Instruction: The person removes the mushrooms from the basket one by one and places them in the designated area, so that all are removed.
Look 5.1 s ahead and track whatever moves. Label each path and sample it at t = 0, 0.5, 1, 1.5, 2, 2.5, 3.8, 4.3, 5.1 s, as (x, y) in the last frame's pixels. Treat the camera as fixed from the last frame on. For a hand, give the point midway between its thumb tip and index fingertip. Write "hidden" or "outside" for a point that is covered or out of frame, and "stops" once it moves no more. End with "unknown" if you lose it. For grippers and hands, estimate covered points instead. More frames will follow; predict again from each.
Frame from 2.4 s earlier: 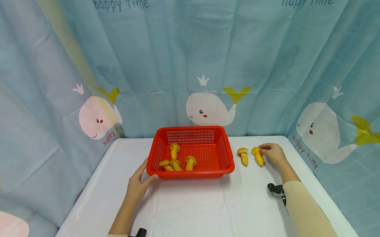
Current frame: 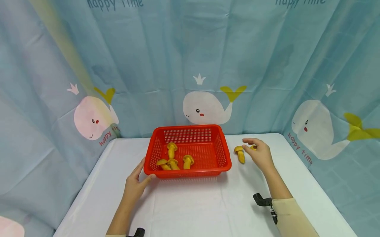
right hand: (241, 144) (227, 147) (214, 147) (201, 145) (190, 143) (183, 141) (182, 155) (184, 158) (183, 154)

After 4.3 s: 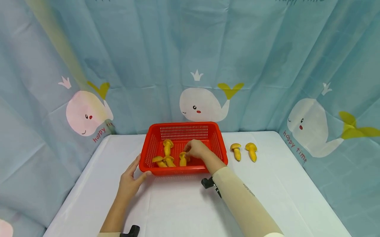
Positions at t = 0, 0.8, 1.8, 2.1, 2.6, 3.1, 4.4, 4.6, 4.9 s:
yellow toy mushroom: (183, 159) (183, 157) (184, 149) (188, 146) (200, 146) (212, 147) (242, 148) (247, 149) (253, 149)
right hand: (180, 155) (180, 152) (179, 142) (184, 138) (197, 137) (209, 138) (241, 140) (246, 141) (251, 142)

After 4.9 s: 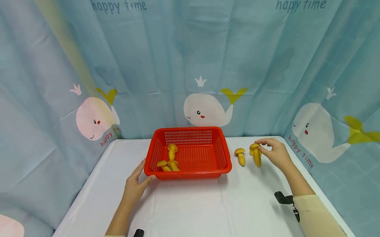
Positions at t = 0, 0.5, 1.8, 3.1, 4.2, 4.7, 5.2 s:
yellow toy mushroom: (257, 153) (264, 153) (273, 154) (271, 156) stops
right hand: (255, 146) (262, 145) (269, 146) (269, 149) (268, 146) (252, 146) (233, 149)

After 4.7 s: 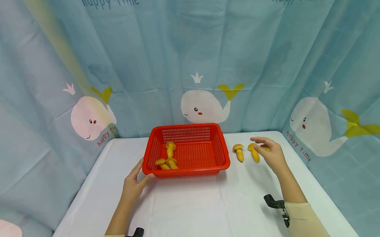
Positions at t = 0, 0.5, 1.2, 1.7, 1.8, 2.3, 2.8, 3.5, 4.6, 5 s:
right hand: (250, 143) (231, 146) (207, 147) (189, 148) (186, 148) (169, 150) (159, 153) (154, 157) (155, 165) (155, 165)

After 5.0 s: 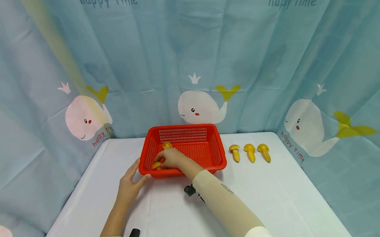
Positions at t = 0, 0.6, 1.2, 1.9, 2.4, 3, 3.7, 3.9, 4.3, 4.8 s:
yellow toy mushroom: (158, 166) (157, 167) (158, 168) (155, 166) (158, 160) (166, 158) (181, 161) (184, 164) (194, 166) (202, 168)
right hand: (152, 166) (151, 167) (151, 171) (149, 165) (151, 156) (160, 152) (176, 154) (179, 156) (190, 159) (198, 161)

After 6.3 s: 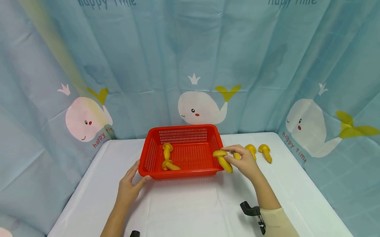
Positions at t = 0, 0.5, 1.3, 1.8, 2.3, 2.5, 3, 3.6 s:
yellow toy mushroom: (223, 161) (228, 159) (237, 159) (239, 161) (240, 166) (241, 167) (242, 169) (242, 170)
right hand: (220, 154) (226, 153) (236, 153) (238, 155) (238, 160) (239, 161) stops

